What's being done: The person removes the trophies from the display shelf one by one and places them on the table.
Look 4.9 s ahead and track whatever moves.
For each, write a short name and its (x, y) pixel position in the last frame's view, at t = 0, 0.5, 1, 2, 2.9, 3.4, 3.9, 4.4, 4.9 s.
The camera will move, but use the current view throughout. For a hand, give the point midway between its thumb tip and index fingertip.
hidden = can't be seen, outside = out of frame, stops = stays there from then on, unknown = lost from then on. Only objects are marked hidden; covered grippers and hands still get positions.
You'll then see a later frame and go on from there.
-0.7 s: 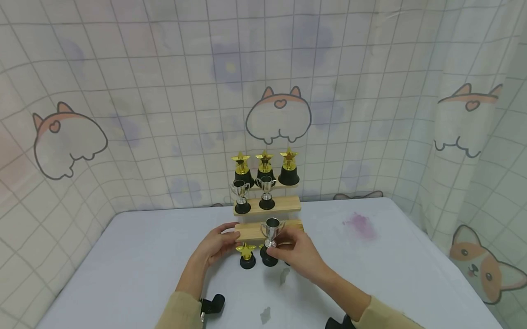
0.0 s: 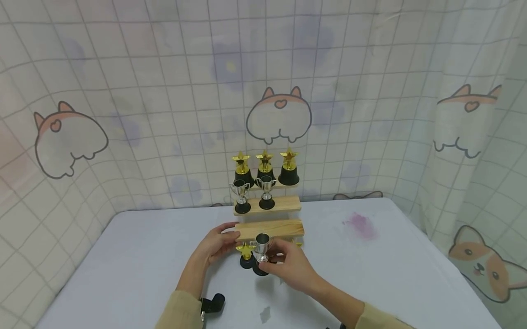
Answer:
silver cup trophy with black base: (262, 254) (255, 270) (250, 278) (247, 273) stops
right hand: (260, 255) (254, 269) (250, 278) (247, 271) (245, 267) (254, 268) (258, 259) (266, 232) (273, 208)

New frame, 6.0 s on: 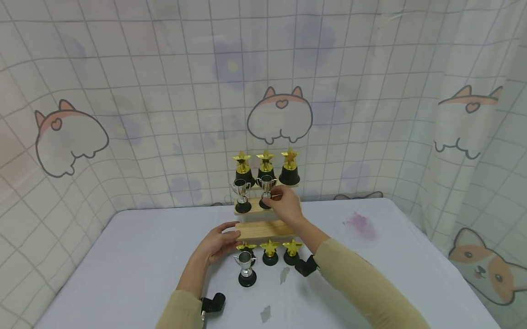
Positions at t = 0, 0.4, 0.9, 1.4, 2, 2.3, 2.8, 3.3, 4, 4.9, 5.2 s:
silver cup trophy with black base: (267, 193) (266, 192) (266, 193) (264, 194) (267, 199) (268, 204) (272, 210) (276, 220) (275, 232) (275, 250) (274, 256)
right hand: (266, 193) (264, 194) (264, 195) (263, 196) (266, 202) (266, 206) (270, 212) (274, 222) (274, 235) (273, 251) (272, 257)

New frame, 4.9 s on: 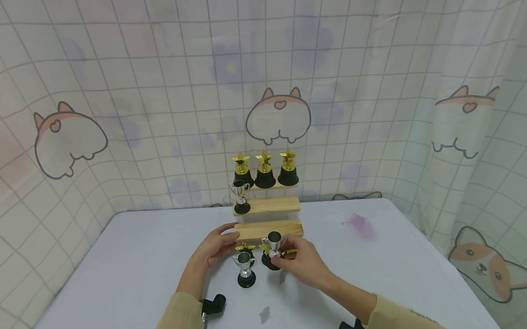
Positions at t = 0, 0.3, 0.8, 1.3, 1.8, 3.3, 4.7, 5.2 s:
silver cup trophy with black base: (274, 250) (273, 257) (271, 265) (272, 271) (271, 272) (269, 267) stops
right hand: (272, 252) (271, 258) (270, 265) (269, 270) (268, 272) (268, 266) (285, 252) (279, 235)

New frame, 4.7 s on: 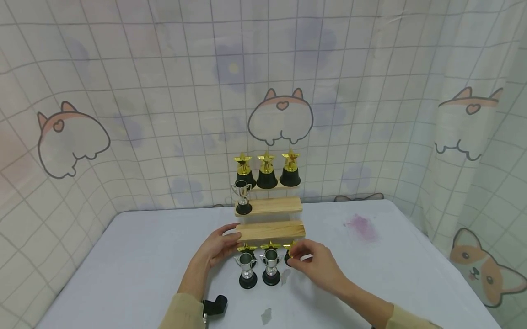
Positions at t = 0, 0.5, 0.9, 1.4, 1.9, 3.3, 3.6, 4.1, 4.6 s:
silver cup trophy with black base: (243, 197) (243, 197) (243, 197) (243, 197) (243, 197) (241, 198) (243, 197) (245, 199) (256, 201)
right hand: (287, 253) (280, 235) (271, 224) (261, 209) (251, 201) (242, 201) (243, 200) (245, 202) (256, 205)

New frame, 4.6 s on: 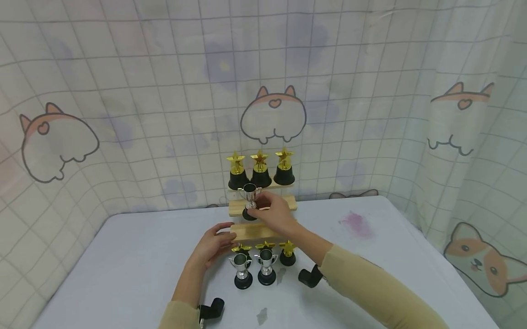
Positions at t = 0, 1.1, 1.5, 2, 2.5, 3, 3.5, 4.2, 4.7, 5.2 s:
silver cup trophy with black base: (250, 201) (282, 215) (296, 226) (305, 244) (300, 258) (296, 262) (293, 264) stops
right hand: (250, 205) (279, 218) (293, 230) (300, 247) (297, 259) (294, 263) (291, 264) stops

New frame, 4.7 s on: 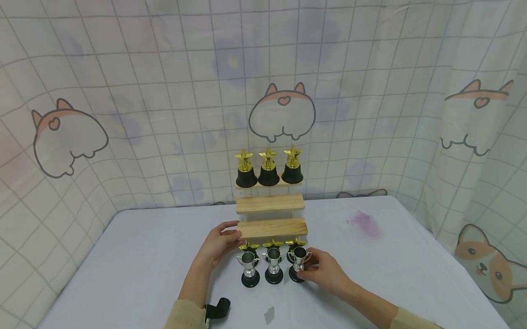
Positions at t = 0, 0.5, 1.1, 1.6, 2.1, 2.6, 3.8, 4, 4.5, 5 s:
right hand: (296, 264) (297, 264) (296, 264) (300, 262) (312, 241) (314, 207) (298, 169) (295, 166) stops

